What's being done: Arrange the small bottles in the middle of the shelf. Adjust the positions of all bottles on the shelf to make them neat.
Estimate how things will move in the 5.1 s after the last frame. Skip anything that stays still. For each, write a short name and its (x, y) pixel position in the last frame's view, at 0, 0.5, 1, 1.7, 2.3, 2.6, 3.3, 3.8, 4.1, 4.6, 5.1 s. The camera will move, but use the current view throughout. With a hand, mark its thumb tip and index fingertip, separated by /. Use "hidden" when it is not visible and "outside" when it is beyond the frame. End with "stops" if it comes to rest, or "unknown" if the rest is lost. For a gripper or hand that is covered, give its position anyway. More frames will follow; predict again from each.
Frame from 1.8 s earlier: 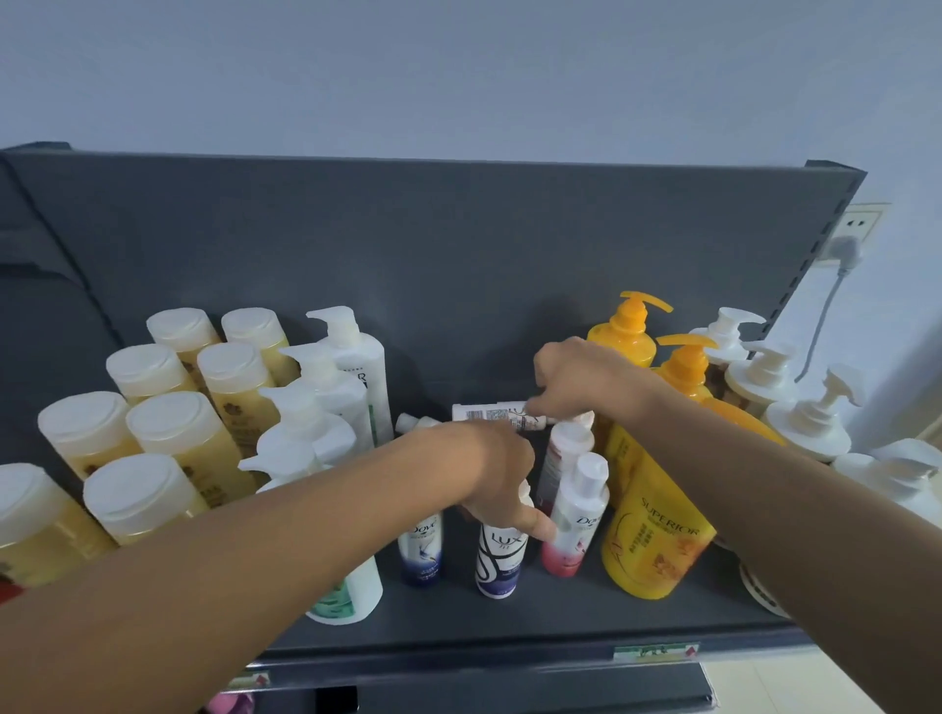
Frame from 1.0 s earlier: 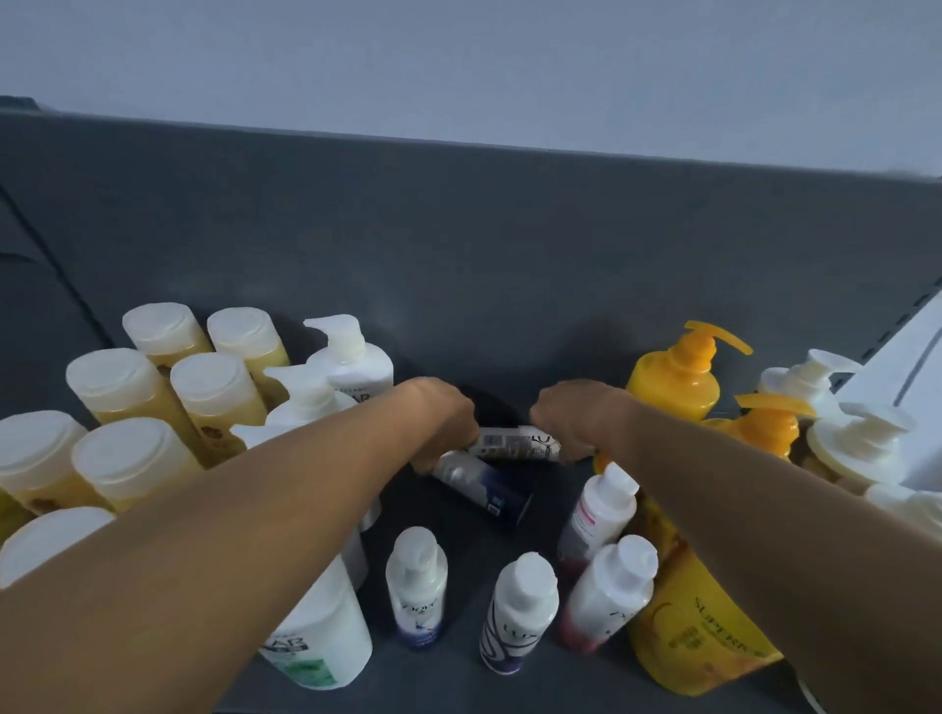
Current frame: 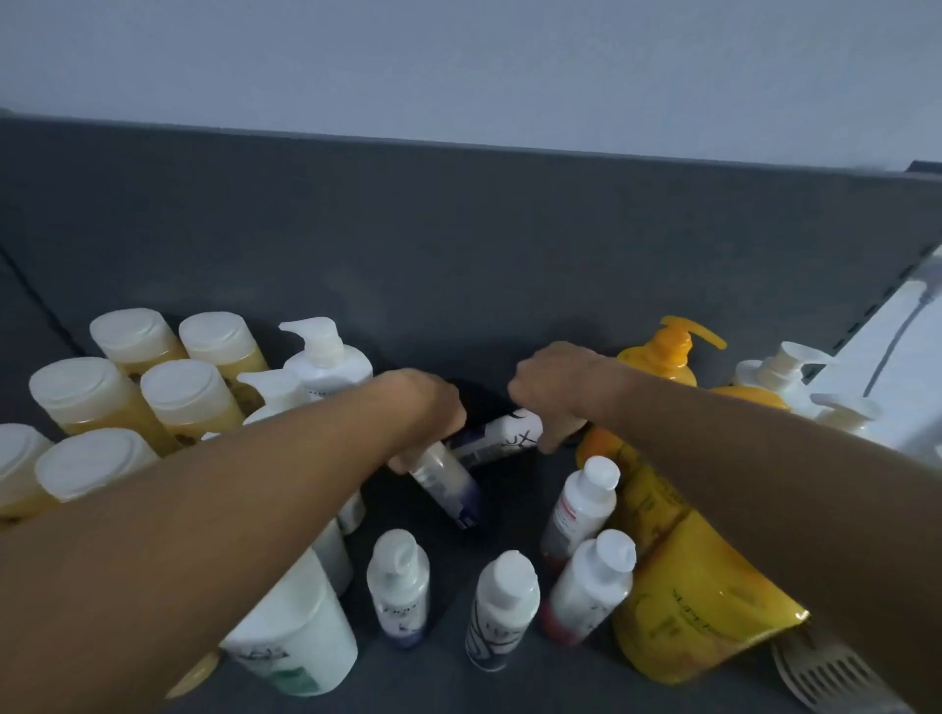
small Lux bottle: (499, 437) (504, 490) (497, 512) (496, 525) stops
small white and blue Dove bottle: (446, 483) (413, 512) (415, 519) (410, 496) stops
yellow Herbal bottle with white cap: outside outside outside outside outside outside (2, 618) (31, 611) stops
yellow Herbal bottle with white cap: (123, 672) (123, 672) (123, 672) (123, 672) (123, 672) (82, 639) (117, 630) (127, 619) stops
yellow Herbal bottle with white cap: (93, 465) (93, 465) (93, 465) (93, 465) (93, 465) (93, 465) (93, 465) (93, 465) (77, 493) (134, 471) (117, 476)
left hand: (397, 459)/(406, 439) (424, 510)/(413, 459) (421, 520)/(397, 481) (264, 479)/(273, 418) outside outside outside outside outside/(59, 420) (17, 485)/(78, 420) (9, 481)/(77, 417)
right hand: (542, 446)/(544, 409) (523, 496)/(505, 455) (511, 549)/(519, 499) (371, 451)/(405, 408) outside outside outside/(22, 533) outside/(24, 417) (31, 510)/(57, 430) (92, 494)/(124, 415) (70, 503)/(105, 428)

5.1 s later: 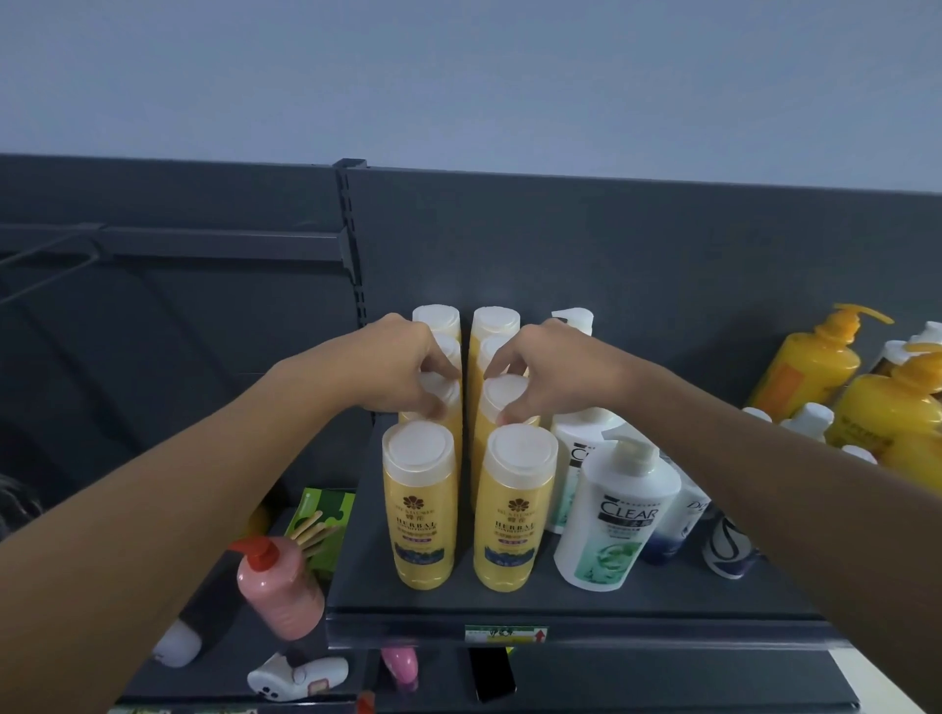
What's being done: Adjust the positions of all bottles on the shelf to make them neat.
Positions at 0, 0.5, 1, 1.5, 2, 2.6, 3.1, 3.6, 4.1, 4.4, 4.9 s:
yellow Herbal bottle with white cap: (440, 402) (487, 418) stops
white Clear pump bottle: (577, 459) (577, 459) (577, 459) (577, 459) (577, 459) (577, 459) (590, 460) (604, 436) (583, 433) (602, 416) (602, 416)
left hand: (451, 405)/(464, 368) (455, 360)/(459, 332) (449, 362)/(460, 335) (454, 317)/(455, 301) (447, 320)/(456, 305) (614, 379)/(622, 364) (600, 404)/(616, 397) (598, 398)/(628, 394) (596, 409)/(624, 391) (547, 318)/(572, 304) (577, 337)/(592, 320)
right hand: (496, 418)/(487, 375) (493, 369)/(479, 334) (493, 366)/(475, 333) (497, 327)/(473, 302) (499, 324)/(473, 296) (605, 393)/(614, 397) (618, 476)/(599, 420) (608, 466)/(597, 411) (602, 467)/(589, 416) (609, 341)/(609, 333) (588, 376)/(574, 346)

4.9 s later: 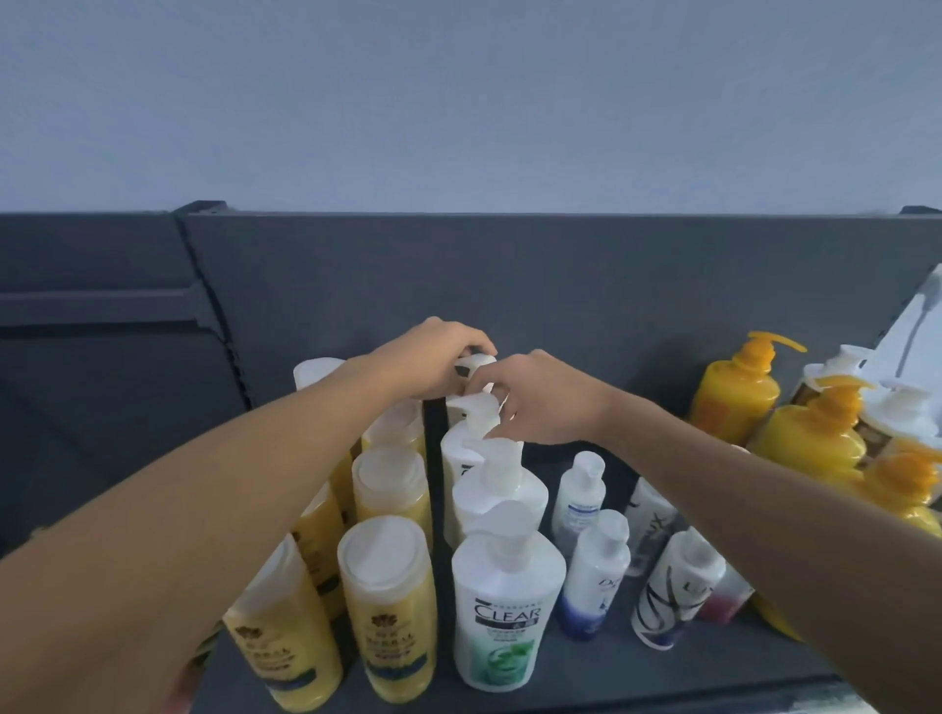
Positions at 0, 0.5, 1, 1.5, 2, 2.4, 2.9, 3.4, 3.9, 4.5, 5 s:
small Lux bottle: (648, 523) (648, 523) (648, 523) (648, 523) (648, 523) (648, 523) (648, 523) (648, 497) (647, 510) stops
small white and blue Dove bottle: (577, 501) (577, 501) (577, 501) (577, 501) (577, 501) (577, 501) (577, 501) (596, 498) (615, 488) stops
small white and blue Dove bottle: (593, 576) (593, 576) (593, 576) (593, 576) (598, 586) (597, 587) (598, 599) stops
small white and pink Dove bottle: (727, 595) (727, 595) (727, 595) (727, 595) (727, 595) (727, 595) (727, 595) (727, 595) (727, 595) (737, 565) (742, 576)
white Clear pump bottle: (471, 372) (476, 374) (481, 393) stops
left hand: (478, 387)/(495, 367) (484, 391)/(494, 365) (524, 350)/(531, 328) (652, 530)/(652, 491) (631, 549)/(631, 514) (632, 543)/(639, 510) (643, 481)/(626, 460) (587, 475)/(594, 451) (624, 468)/(610, 432) (722, 470)/(756, 478) (724, 471)/(754, 479)
right hand: (484, 436)/(470, 401) (490, 427)/(478, 403) (542, 423)/(540, 379) (699, 549)/(673, 498) (703, 541)/(676, 517) (703, 537)/(679, 516) (674, 463)/(649, 430) (658, 478)/(637, 456) (680, 473)/(659, 438) (769, 527)/(740, 498) (768, 530)/(735, 501)

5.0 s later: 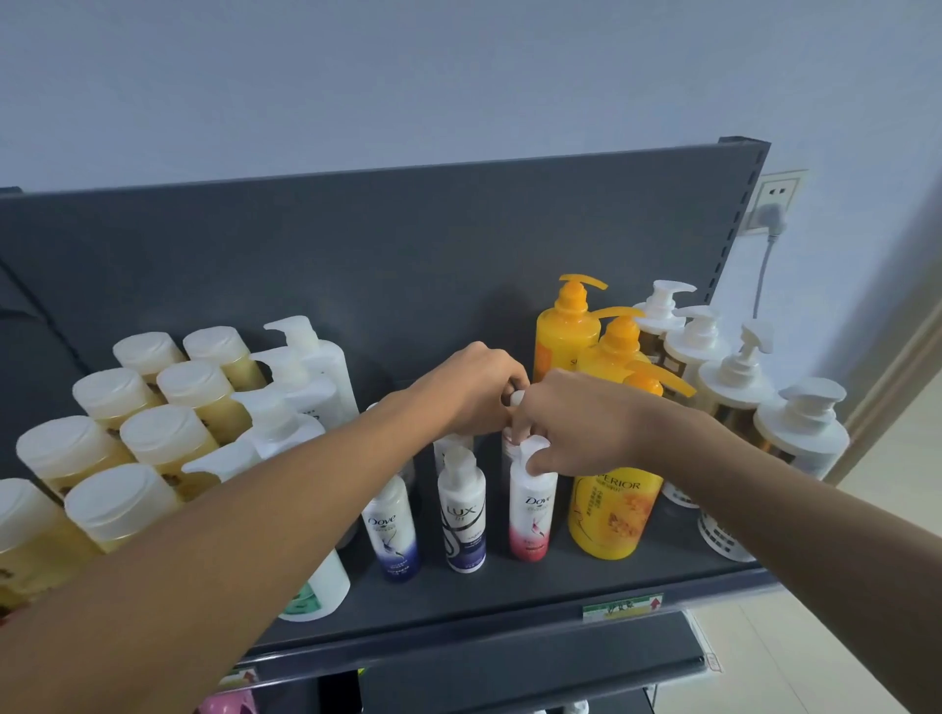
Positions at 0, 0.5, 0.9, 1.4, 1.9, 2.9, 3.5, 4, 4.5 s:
large yellow-orange pump bottle: (615, 504) (615, 504) (615, 504) (615, 475) (622, 475) (620, 478) (623, 479) (614, 482) (612, 484)
large yellow-orange pump bottle: (614, 353) (614, 353) (614, 353) (610, 346) (609, 342) (590, 365) (585, 375) stops
large yellow-orange pump bottle: (567, 334) (567, 334) (567, 334) (567, 334) (567, 334) (567, 334) (567, 334) (573, 320) (576, 318)
left hand: (501, 406)/(510, 409) (501, 411)/(516, 408) (538, 346)/(542, 323) (609, 376)/(596, 307) (621, 355)/(621, 322) (617, 373)/(606, 320) (554, 324)/(547, 297) (583, 337)/(562, 301) (580, 335)/(560, 301)
right hand: (516, 453)/(504, 431) (516, 456)/(511, 424) (588, 370)/(582, 323) (635, 418)/(615, 378) (637, 418)/(616, 370) (631, 416)/(607, 373) (636, 423)/(602, 367) (623, 414)/(597, 366) (619, 415)/(596, 363)

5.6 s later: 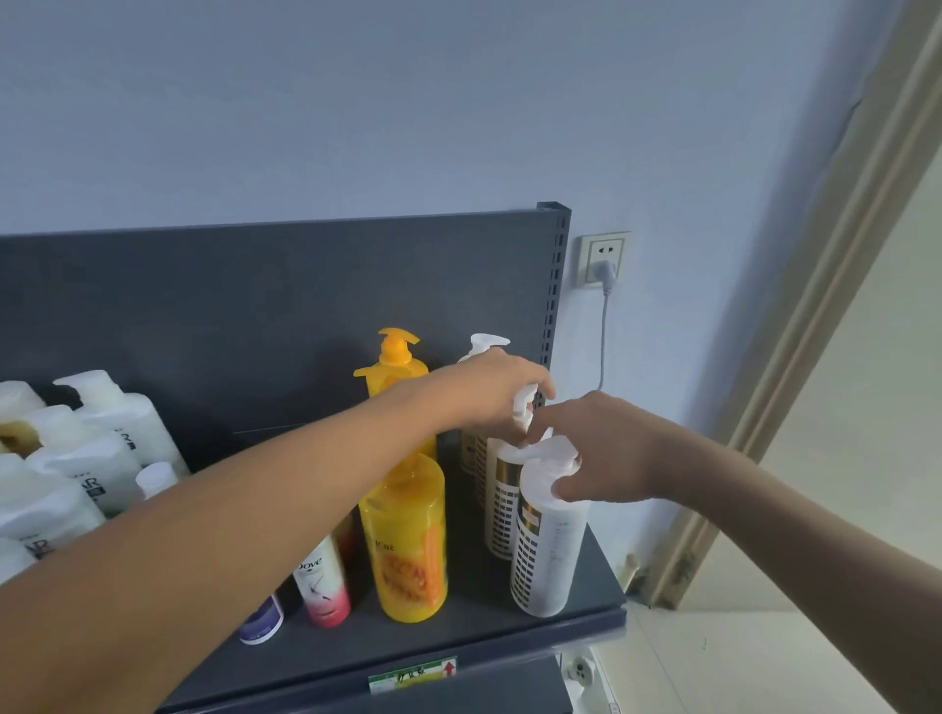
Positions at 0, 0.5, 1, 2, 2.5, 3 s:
white and gold pump bottle: (549, 533) (539, 535) (524, 541) stops
white and gold pump bottle: (506, 493) (502, 484) (497, 464) (508, 450) stops
left hand: (536, 439)/(557, 391) (520, 438)/(538, 389) (512, 443)/(536, 380) (490, 364)/(492, 348) (487, 360)/(500, 340) (492, 357)/(503, 340)
right hand: (557, 481)/(531, 445) (541, 480)/(527, 433) (527, 483)/(506, 438) (508, 382)/(486, 363) (506, 392)/(478, 363) (497, 390)/(480, 363)

